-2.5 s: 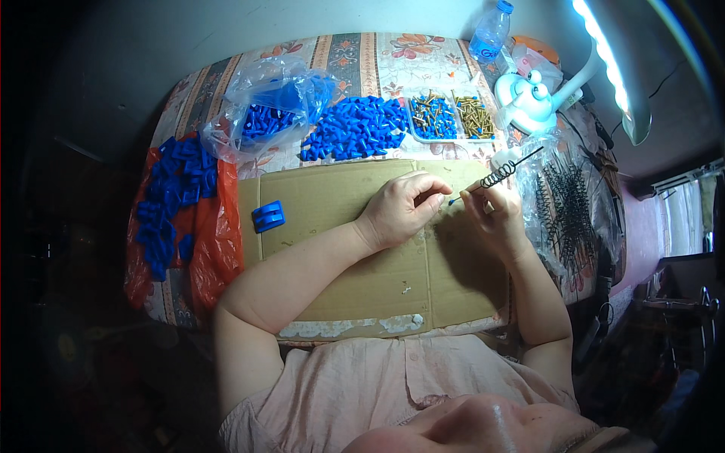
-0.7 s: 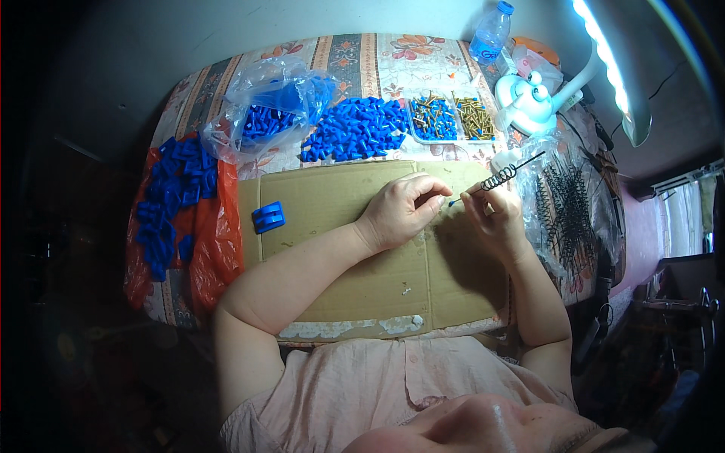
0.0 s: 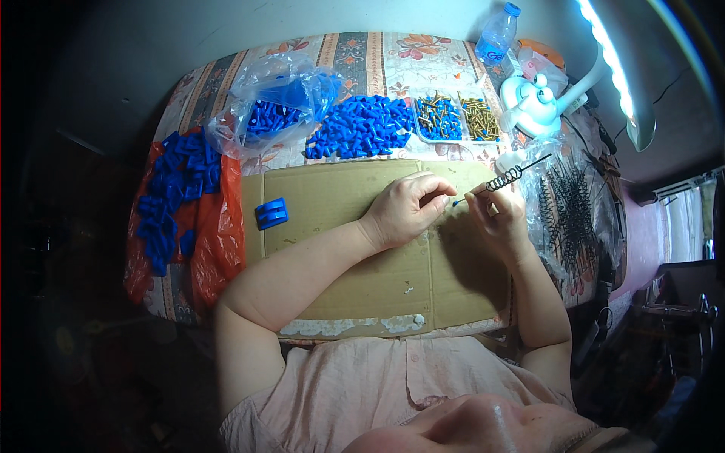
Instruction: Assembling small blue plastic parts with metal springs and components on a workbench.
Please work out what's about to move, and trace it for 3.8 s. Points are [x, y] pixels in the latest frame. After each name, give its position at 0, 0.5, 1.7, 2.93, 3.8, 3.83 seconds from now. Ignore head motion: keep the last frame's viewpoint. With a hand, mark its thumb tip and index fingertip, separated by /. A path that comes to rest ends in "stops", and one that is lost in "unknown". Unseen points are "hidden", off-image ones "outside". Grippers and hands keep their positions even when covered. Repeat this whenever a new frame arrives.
blue rectangular plastic housing: [271, 213] [271, 213] [271, 213] [323, 202] [314, 186] [314, 186]

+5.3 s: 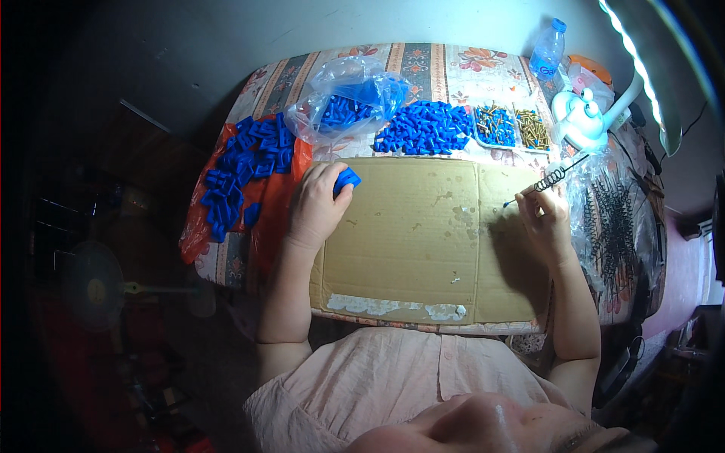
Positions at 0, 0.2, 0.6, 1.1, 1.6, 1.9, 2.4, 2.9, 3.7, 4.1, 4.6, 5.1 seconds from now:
black coiled wire springs with blue tips: [548, 181] [548, 182] [549, 184] [546, 183] [543, 182] [544, 182] [547, 175] [544, 177] [521, 213] [523, 208] [519, 199] [515, 195]
left hand: [349, 186]/[343, 166] [348, 188]/[341, 169] [350, 189]/[341, 177] [352, 188]/[344, 174] [352, 190]/[344, 175] [356, 192]/[346, 179] [353, 190]/[344, 177] [354, 190]/[345, 176] [355, 187]/[345, 176] [359, 179]/[352, 167] [434, 143]/[433, 136] [444, 143]/[442, 138]
right hand: [519, 198]/[525, 199] [518, 199]/[525, 199] [519, 201]/[525, 200] [519, 199]/[526, 201] [517, 199]/[524, 200] [518, 199]/[525, 202] [521, 194]/[527, 198] [518, 196]/[526, 201] [535, 248]/[543, 247] [528, 228]/[543, 227] [531, 215]/[536, 214] [528, 214]/[532, 211]

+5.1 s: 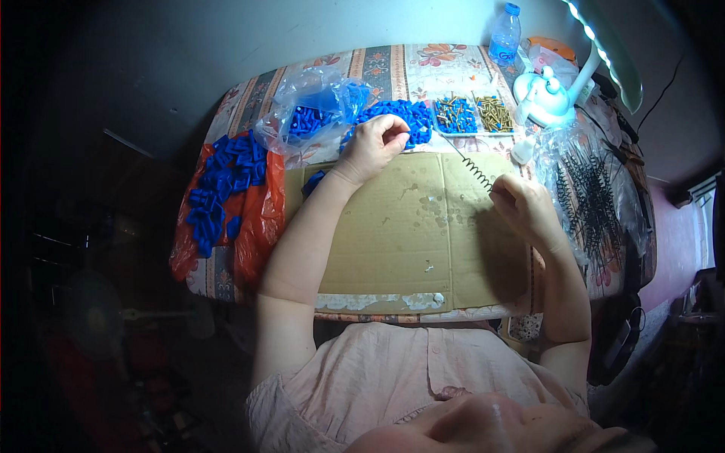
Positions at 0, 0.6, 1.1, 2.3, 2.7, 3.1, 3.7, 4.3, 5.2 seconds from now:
black coiled wire springs with blue tips: [481, 179] [476, 190] [481, 195] [484, 189] [483, 186] [484, 185] [482, 180] [476, 179] [474, 182]
small blue plastic cone: hidden [426, 146] [429, 157] [458, 168] [457, 164] [459, 163] [458, 157] stops
left hand: [407, 139]/[404, 134] [421, 149]/[427, 143] [422, 158]/[428, 155] [409, 149]/[389, 109] [399, 135]/[390, 116] [389, 127]/[386, 117] [386, 115]/[391, 109] [448, 154]/[451, 151] [448, 158]/[450, 158]

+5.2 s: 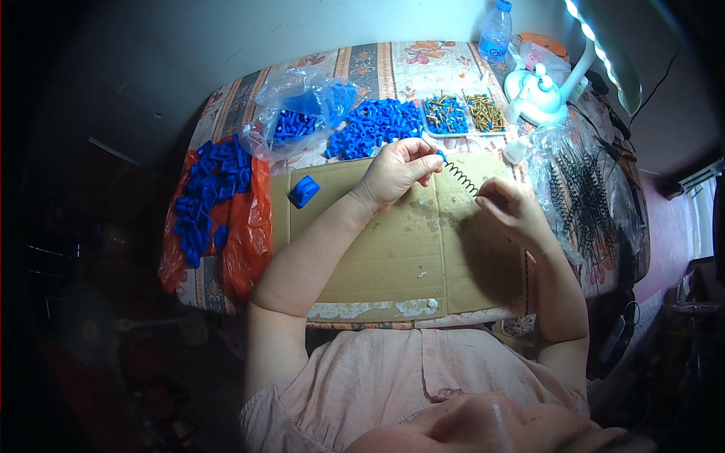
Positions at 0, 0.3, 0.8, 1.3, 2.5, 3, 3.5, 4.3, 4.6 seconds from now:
black coiled wire springs with blue tips: [466, 182] [469, 182] [470, 187] [478, 187] [481, 186] [473, 186] [478, 195] stops
blue rectangular plastic housing: [304, 191] [304, 191] [304, 191] [304, 191] [322, 185] [372, 206] [362, 192] [361, 188] [364, 186]
small blue plastic cone: [447, 155] [447, 155] [446, 163] [452, 162] [467, 162] stops
small blue plastic cone: [441, 155] [443, 155] [443, 164] [450, 163] [463, 163] stops
left hand: [440, 160]/[442, 160] [439, 159]/[442, 158] [352, 125]/[345, 133] [305, 128]/[301, 118] [323, 192]/[312, 180] [381, 214]/[382, 198] [375, 196]/[373, 182] [373, 194]/[372, 177] [373, 193]/[371, 174]
right hand: [479, 202]/[483, 198] [482, 202]/[485, 199] [488, 203]/[490, 199] [491, 200]/[495, 198] [486, 186]/[495, 188] [473, 209]/[479, 202] [456, 128]/[456, 117] [468, 86]/[465, 82] [508, 84]/[509, 79]

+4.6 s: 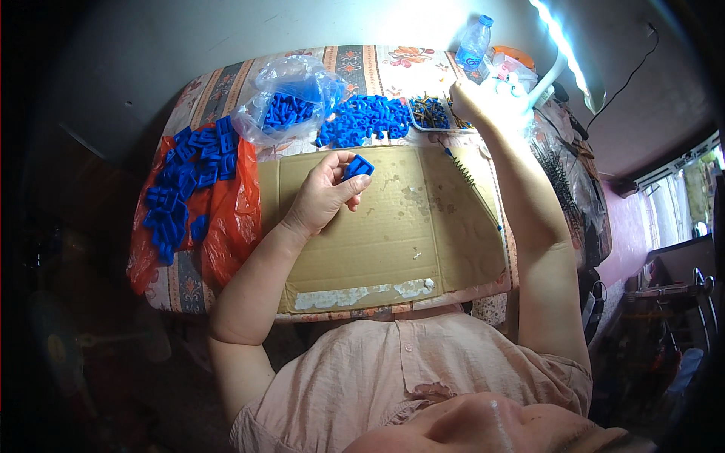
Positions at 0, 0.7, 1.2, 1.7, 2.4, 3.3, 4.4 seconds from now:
blue rectangular plastic housing: [359, 170] [353, 174] [349, 176] [383, 189] [384, 191] [383, 208] [383, 220]
left hand: [363, 180]/[357, 164] [360, 181]/[356, 167] [349, 169]/[351, 155] [380, 200]/[381, 174] [383, 204]/[387, 178] [379, 216]/[398, 197] [375, 200]/[385, 192]
right hand: [476, 87]/[476, 84] [431, 104]/[429, 103] [433, 136]/[419, 125] [414, 192]/[414, 185] [407, 203]/[408, 197] [402, 207]/[403, 203] [401, 222]/[385, 198]

